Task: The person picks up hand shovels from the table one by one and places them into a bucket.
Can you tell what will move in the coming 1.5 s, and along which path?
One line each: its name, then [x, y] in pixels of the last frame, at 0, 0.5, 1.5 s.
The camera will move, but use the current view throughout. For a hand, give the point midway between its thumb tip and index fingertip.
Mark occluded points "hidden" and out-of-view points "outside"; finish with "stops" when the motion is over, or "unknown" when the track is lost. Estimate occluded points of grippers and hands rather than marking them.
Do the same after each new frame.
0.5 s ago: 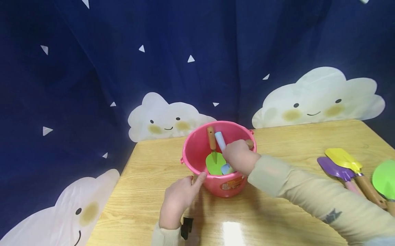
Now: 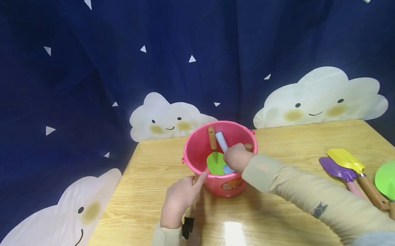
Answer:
narrow light green trowel with wooden handle: [248, 147] [247, 150] [245, 157]

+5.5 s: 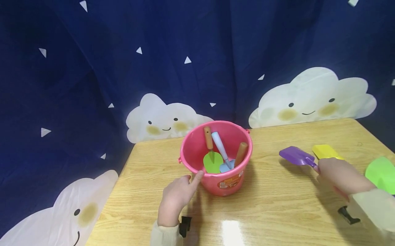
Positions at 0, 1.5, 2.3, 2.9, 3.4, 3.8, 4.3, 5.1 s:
purple shovel with pink handle: hidden [272, 120] [251, 119] [236, 137] [227, 152] [225, 157] [225, 166] [224, 166]

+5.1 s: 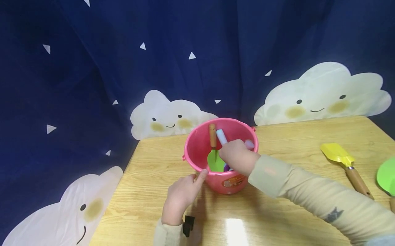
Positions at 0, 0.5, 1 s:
right hand: [234, 163] [234, 149] [259, 134]

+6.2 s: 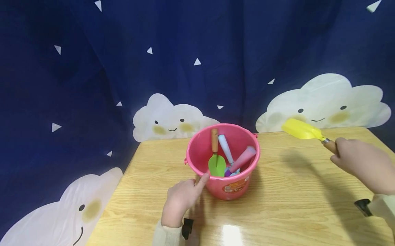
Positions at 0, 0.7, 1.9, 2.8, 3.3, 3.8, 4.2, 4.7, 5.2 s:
yellow shovel with wooden handle: [320, 137] [309, 126] [285, 122] [255, 132] [237, 146] [226, 161] [224, 170] stops
right hand: [337, 156] [330, 142] [310, 133] [279, 135] [256, 152] [244, 160] [237, 165] [230, 165] [230, 165]

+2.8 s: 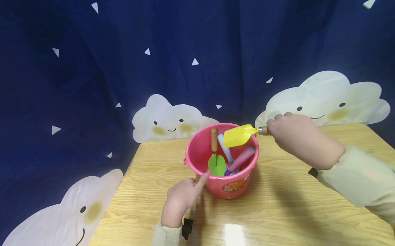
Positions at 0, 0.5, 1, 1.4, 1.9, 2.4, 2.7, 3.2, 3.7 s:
yellow shovel with wooden handle: [254, 131] [236, 145] [225, 160] [224, 169] [222, 171] [223, 171] [225, 167] stops
right hand: [277, 133] [255, 151] [243, 159] [237, 164] [230, 164] [230, 164] [229, 158] [251, 139] [277, 138]

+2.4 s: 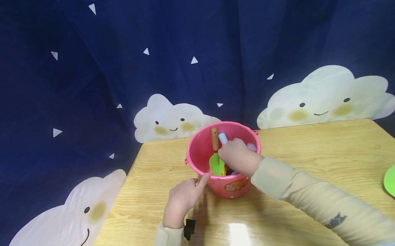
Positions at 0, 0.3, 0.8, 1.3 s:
right hand: [231, 163] [230, 157] [252, 138] [278, 137]

